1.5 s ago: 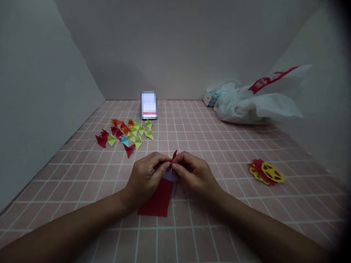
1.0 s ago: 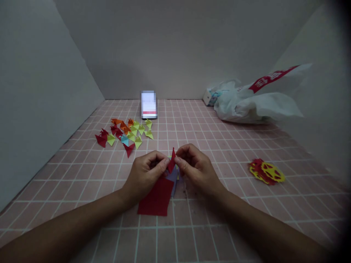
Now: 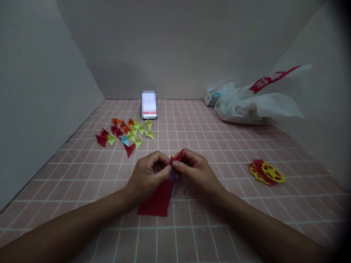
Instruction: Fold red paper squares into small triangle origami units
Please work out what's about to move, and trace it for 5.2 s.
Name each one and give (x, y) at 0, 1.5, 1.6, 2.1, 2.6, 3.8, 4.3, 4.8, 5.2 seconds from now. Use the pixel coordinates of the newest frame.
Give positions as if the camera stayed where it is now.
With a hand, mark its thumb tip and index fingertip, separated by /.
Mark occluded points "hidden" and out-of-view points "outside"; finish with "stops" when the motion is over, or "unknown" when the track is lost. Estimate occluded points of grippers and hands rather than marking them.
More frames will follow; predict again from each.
small folded red origami paper: (175, 159) (175, 155) (174, 155) (175, 156) (175, 157) (171, 160) (172, 165) (170, 165) (172, 162)
left hand: (171, 166)/(170, 168) (174, 162)/(172, 170) (174, 163)/(173, 169) (175, 165)/(171, 171) (175, 167)/(175, 173) (169, 166)/(171, 160) (171, 166)/(171, 164) (170, 159)/(169, 160) (171, 162)/(168, 163)
right hand: (172, 163)/(176, 166) (177, 157)/(175, 161) (177, 156)/(175, 161) (178, 157)/(176, 162) (177, 158)/(176, 163) (174, 167)/(173, 171) (174, 167)/(174, 167) (177, 168)/(171, 173) (177, 162)/(174, 161)

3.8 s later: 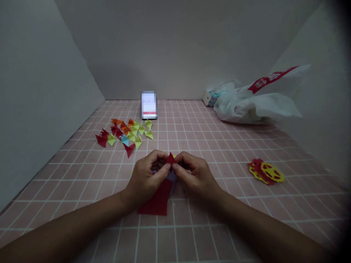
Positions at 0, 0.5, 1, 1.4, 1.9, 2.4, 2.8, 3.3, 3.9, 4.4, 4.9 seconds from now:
left hand: (169, 165)/(170, 160) (170, 165)/(171, 163) (169, 158)/(169, 160) (170, 161)/(168, 163) (169, 165)/(169, 165) (172, 163)/(168, 167) (172, 164)/(170, 166) (167, 164)/(168, 166) (166, 163)/(168, 164) (171, 166)/(171, 164) (168, 162)/(170, 165)
right hand: (173, 166)/(172, 170) (173, 167)/(174, 167) (176, 168)/(170, 172) (176, 162)/(174, 161) (173, 164)/(173, 168) (174, 162)/(174, 164) (174, 162)/(174, 163) (173, 165)/(172, 168) (171, 165)/(172, 171) (175, 162)/(174, 170) (172, 163)/(173, 166)

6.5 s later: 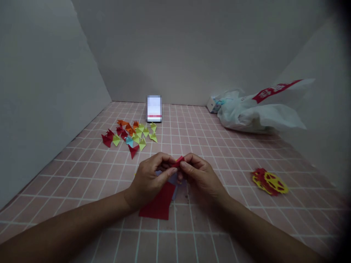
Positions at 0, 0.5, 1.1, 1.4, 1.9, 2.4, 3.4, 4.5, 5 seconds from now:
small folded red origami paper: (178, 162) (178, 162) (178, 164) (177, 165) (178, 166) (178, 169) (179, 174) (176, 167) (177, 172)
left hand: (174, 169)/(176, 164) (171, 166)/(173, 165) (173, 168)/(172, 171) (173, 168)/(174, 165) (172, 160)/(174, 164) (177, 167)/(172, 174) (178, 171)/(174, 178) (176, 167)/(174, 169) (178, 168)/(175, 172)
right hand: (181, 163)/(182, 166) (179, 164)/(180, 166) (178, 165)/(180, 169) (179, 163)/(180, 170) (181, 161)/(182, 169) (180, 163)/(182, 173) (177, 162)/(182, 177) (178, 162)/(180, 170) (177, 164)/(180, 172)

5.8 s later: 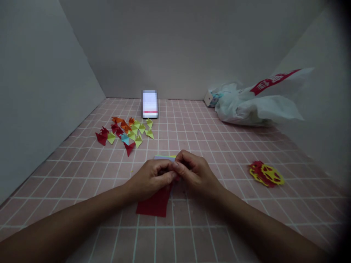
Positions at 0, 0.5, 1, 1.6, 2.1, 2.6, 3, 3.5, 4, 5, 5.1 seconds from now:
small folded red origami paper: (175, 178) (180, 179) (177, 177) (178, 177) (176, 175) (175, 168) (172, 163) (172, 163) (174, 164) (172, 162) (172, 162)
left hand: (176, 175)/(175, 182) (177, 175)/(174, 184) (177, 172)/(170, 181) (178, 174)/(174, 187) (175, 169)/(170, 184) (176, 168)/(175, 178) (172, 158)/(168, 174) (172, 162)/(169, 164) (174, 161)/(171, 165) (172, 163)/(169, 162) (172, 164)/(169, 158)
right hand: (172, 164)/(179, 172) (174, 164)/(183, 178) (174, 164)/(183, 180) (176, 166)/(185, 182) (175, 164)/(182, 179) (175, 162)/(183, 178) (173, 165)/(173, 166) (171, 167)/(174, 170) (169, 171)/(175, 171) (171, 165)/(173, 166) (171, 166)/(173, 165)

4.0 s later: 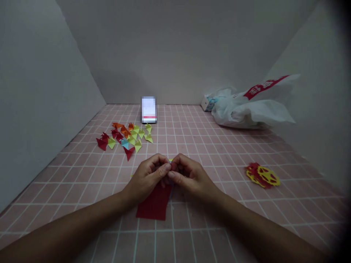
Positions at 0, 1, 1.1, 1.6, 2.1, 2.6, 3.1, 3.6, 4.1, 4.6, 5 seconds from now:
left hand: (172, 164)/(169, 169) (170, 166)/(167, 166) (170, 167)/(168, 162) (167, 169)/(170, 165) (167, 168)/(170, 166) (167, 167)/(169, 165) (166, 169)/(170, 169) (167, 170)/(170, 170) (168, 170)/(168, 169) (170, 167)/(169, 165) (168, 169)/(168, 165)
right hand: (168, 174)/(173, 174) (170, 168)/(171, 169) stops

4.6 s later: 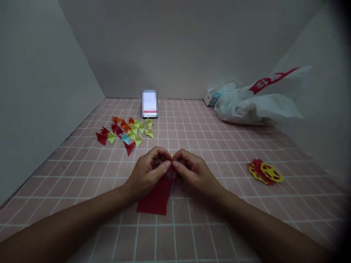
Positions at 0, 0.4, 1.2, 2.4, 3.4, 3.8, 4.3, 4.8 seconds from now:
left hand: (171, 162)/(171, 160) (170, 164)/(169, 160) (171, 164)/(170, 170) stops

